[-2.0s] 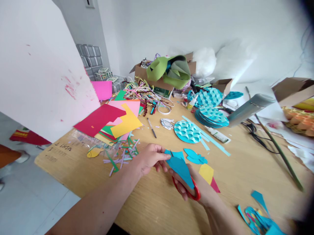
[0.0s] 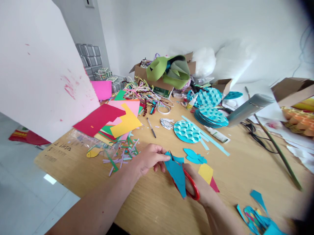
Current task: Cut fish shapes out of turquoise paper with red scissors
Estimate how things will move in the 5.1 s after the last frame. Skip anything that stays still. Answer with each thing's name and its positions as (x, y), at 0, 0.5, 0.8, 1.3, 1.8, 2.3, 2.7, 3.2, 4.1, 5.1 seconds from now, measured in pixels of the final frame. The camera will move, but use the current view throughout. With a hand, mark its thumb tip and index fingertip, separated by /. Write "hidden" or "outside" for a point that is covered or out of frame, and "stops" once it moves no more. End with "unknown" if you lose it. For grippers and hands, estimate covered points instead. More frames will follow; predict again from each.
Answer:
turquoise paper piece: (176, 171) (176, 170) (175, 168) (167, 160) (168, 162) (168, 168) (169, 169) (169, 169) (166, 166) (164, 168)
left hand: (175, 159)/(169, 160) (174, 157)/(170, 158) (174, 157)/(170, 158) (168, 149)/(164, 152) (168, 149)/(165, 152) (174, 155)/(169, 157) (174, 154)/(169, 157) (174, 155)/(170, 157) (172, 152)/(167, 155) (173, 156)/(169, 158)
right hand: (169, 174)/(171, 175) (167, 172)/(171, 172) (167, 172)/(171, 177) (170, 162)/(171, 180) (173, 161)/(173, 182) (174, 159)/(173, 182) (174, 160)/(174, 183) (174, 160)/(174, 180) (173, 160)/(172, 179) (170, 163)/(173, 180)

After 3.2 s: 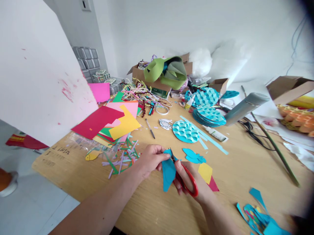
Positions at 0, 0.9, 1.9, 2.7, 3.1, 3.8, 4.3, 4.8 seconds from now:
turquoise paper piece: (168, 170) (165, 167) (163, 168) (162, 168) (161, 168) (160, 166) stops
right hand: (173, 160)/(173, 180) (172, 160)/(171, 180) (169, 163)/(172, 181) (171, 164)/(175, 182) (172, 164)/(177, 183) (168, 165)/(176, 181) (173, 163)/(173, 179) (174, 162)/(175, 180)

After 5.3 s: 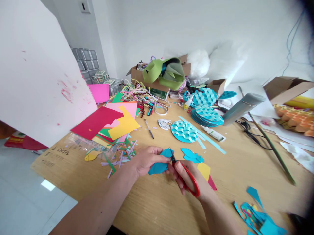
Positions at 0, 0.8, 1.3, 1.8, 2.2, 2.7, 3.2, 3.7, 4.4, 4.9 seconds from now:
red-handled scissors: (182, 170) (185, 167) (175, 170) (174, 171) (175, 170) stops
turquoise paper piece: (160, 164) (171, 149) (164, 149) (158, 149) (158, 149) (158, 149) (159, 147) (159, 147) (161, 146) (160, 145)
left hand: (173, 160)/(173, 160) (185, 169)/(187, 158) unknown
right hand: (173, 161)/(174, 178) (184, 153)/(174, 171) (165, 159)/(167, 173) (170, 159)/(163, 174) (172, 158)/(164, 175) (173, 157)/(165, 173) (173, 159)/(168, 176) (173, 160)/(167, 177) stops

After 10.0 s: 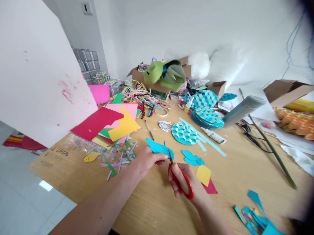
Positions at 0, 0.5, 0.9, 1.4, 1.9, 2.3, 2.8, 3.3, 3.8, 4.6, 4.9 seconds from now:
red-handled scissors: (177, 172) (177, 172) (179, 173) (184, 170) (182, 173) stops
turquoise paper piece: (160, 148) (161, 149) (162, 150) (166, 155) (164, 169) stops
left hand: (170, 157)/(167, 157) (170, 157)/(166, 158) (162, 140)/(155, 133) (166, 152)/(162, 144) (173, 157)/(168, 159) stops
right hand: (170, 163)/(170, 182) (171, 162)/(171, 181) (173, 161)/(172, 182) (183, 155)/(174, 178) (179, 159)/(172, 181) (179, 160)/(171, 183) (177, 161)/(172, 184) (175, 161)/(173, 184) (175, 161)/(172, 183) (173, 162)/(174, 186) (173, 163)/(174, 185)

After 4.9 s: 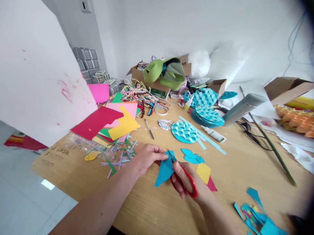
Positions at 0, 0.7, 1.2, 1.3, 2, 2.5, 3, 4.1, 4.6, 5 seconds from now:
turquoise paper piece: (165, 169) (162, 169) (161, 168) (161, 168) (159, 169) (158, 169) (161, 169) (156, 167) (155, 168) (159, 164)
left hand: (173, 156)/(166, 159) (173, 156)/(166, 158) (174, 157)/(166, 159) (173, 157)/(167, 159) (171, 162)/(167, 161) (171, 163)/(166, 161) (173, 162)/(170, 163) (171, 163)/(166, 164) (171, 163)/(165, 165) (171, 159)/(168, 155)

